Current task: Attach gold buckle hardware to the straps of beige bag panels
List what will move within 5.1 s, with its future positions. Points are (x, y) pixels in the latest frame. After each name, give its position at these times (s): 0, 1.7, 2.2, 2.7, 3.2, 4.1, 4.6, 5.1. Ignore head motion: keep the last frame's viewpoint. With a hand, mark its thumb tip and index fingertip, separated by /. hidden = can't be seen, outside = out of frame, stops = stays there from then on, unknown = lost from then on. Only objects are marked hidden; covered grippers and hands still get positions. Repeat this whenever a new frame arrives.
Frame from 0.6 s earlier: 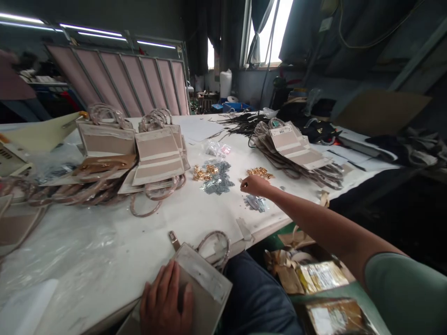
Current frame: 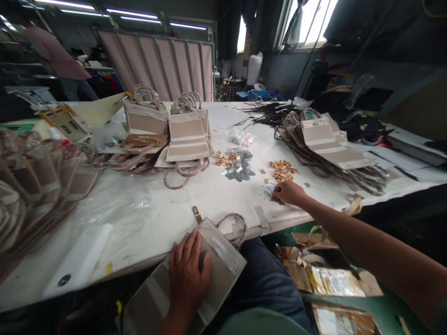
beige and tan bag panel with handles: (185, 279) (185, 280) (183, 299) (181, 301) (180, 300) (186, 289) (186, 290) (191, 298)
flat metal hand tool: hidden hidden hidden hidden hidden (209, 219) (200, 221) (197, 233)
left hand: (204, 253)/(200, 234) (196, 265)/(195, 244) (202, 257)/(198, 238) (202, 257)/(195, 238) (198, 243)/(199, 237) (199, 236)/(203, 232) (199, 234)/(200, 228) (196, 230)/(195, 236)

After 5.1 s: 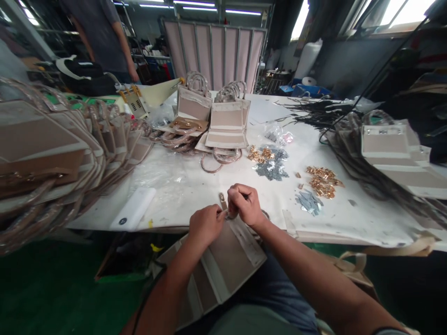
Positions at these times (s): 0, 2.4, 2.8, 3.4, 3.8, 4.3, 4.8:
beige and tan bag panel with handles: (211, 268) hidden (205, 266) (212, 261) stops
flat metal hand tool: (230, 213) hidden (219, 215) (221, 215) (231, 215) hidden hidden

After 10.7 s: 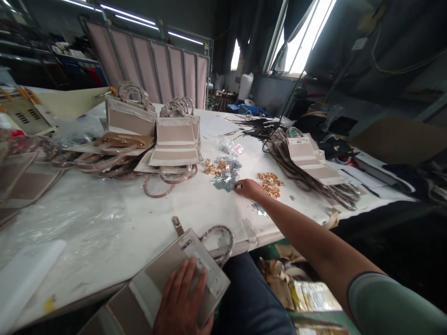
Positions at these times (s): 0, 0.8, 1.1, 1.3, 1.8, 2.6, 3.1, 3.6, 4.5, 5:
beige and tan bag panel with handles: (164, 298) (154, 331) (150, 331) outside (154, 333) (155, 329) (158, 321) outside (151, 334) outside
flat metal hand tool: hidden hidden (238, 191) (244, 193) (235, 212) (211, 264) (203, 255) (178, 288) (171, 302) hidden
small silver backing plate: (236, 187) (196, 272) (197, 273) (196, 273) (197, 271) (199, 270) (200, 266) hidden hidden hidden
left hand: (205, 301)/(207, 271) (209, 316)/(206, 280) (207, 314)/(205, 280) (205, 311)/(205, 279) (206, 315)/(205, 280) (210, 316)/(204, 276) (209, 317)/(204, 274) (208, 315)/(204, 276) (206, 322)/(204, 280) (208, 328)/(196, 291)
right hand: (237, 189)/(237, 186) (201, 269)/(199, 271) (228, 200)/(228, 197) (233, 199)/(232, 195) (201, 265)/(193, 268) (186, 235)/(201, 244) (214, 210)/(220, 225) (154, 290)/(180, 297) (172, 269)/(186, 294) unknown

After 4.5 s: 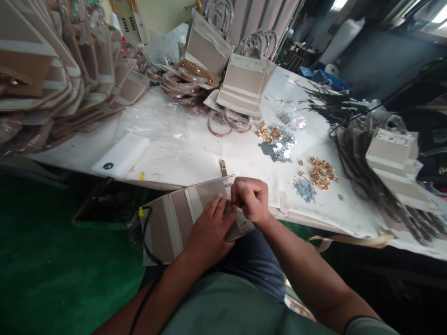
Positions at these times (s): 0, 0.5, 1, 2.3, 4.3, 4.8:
beige and tan bag panel with handles: (196, 221) (201, 237) (199, 273) (269, 220) (332, 212) (299, 263)
left hand: (232, 237)/(239, 212) (236, 241)/(228, 216) (162, 327)/(203, 225) (255, 190)/(231, 171) unknown

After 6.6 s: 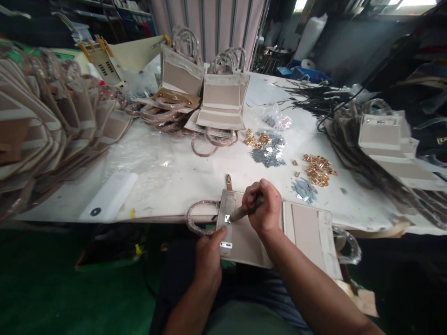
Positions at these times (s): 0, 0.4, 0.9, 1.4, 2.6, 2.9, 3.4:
flat metal hand tool: (241, 212) (232, 216) (212, 226) (221, 236) hidden hidden hidden
left hand: (229, 227)/(228, 228) (227, 228)/(226, 227) (226, 234)/(225, 232) (226, 235)/(227, 233) (234, 225)/(234, 204) (229, 220)/(230, 201) (229, 212)/(229, 196)
right hand: (262, 180)/(254, 195) (237, 194)/(237, 211) (195, 208)/(211, 221) (226, 202)/(232, 225) (241, 202)/(239, 202) (241, 206)/(242, 210) (241, 204)/(243, 208)

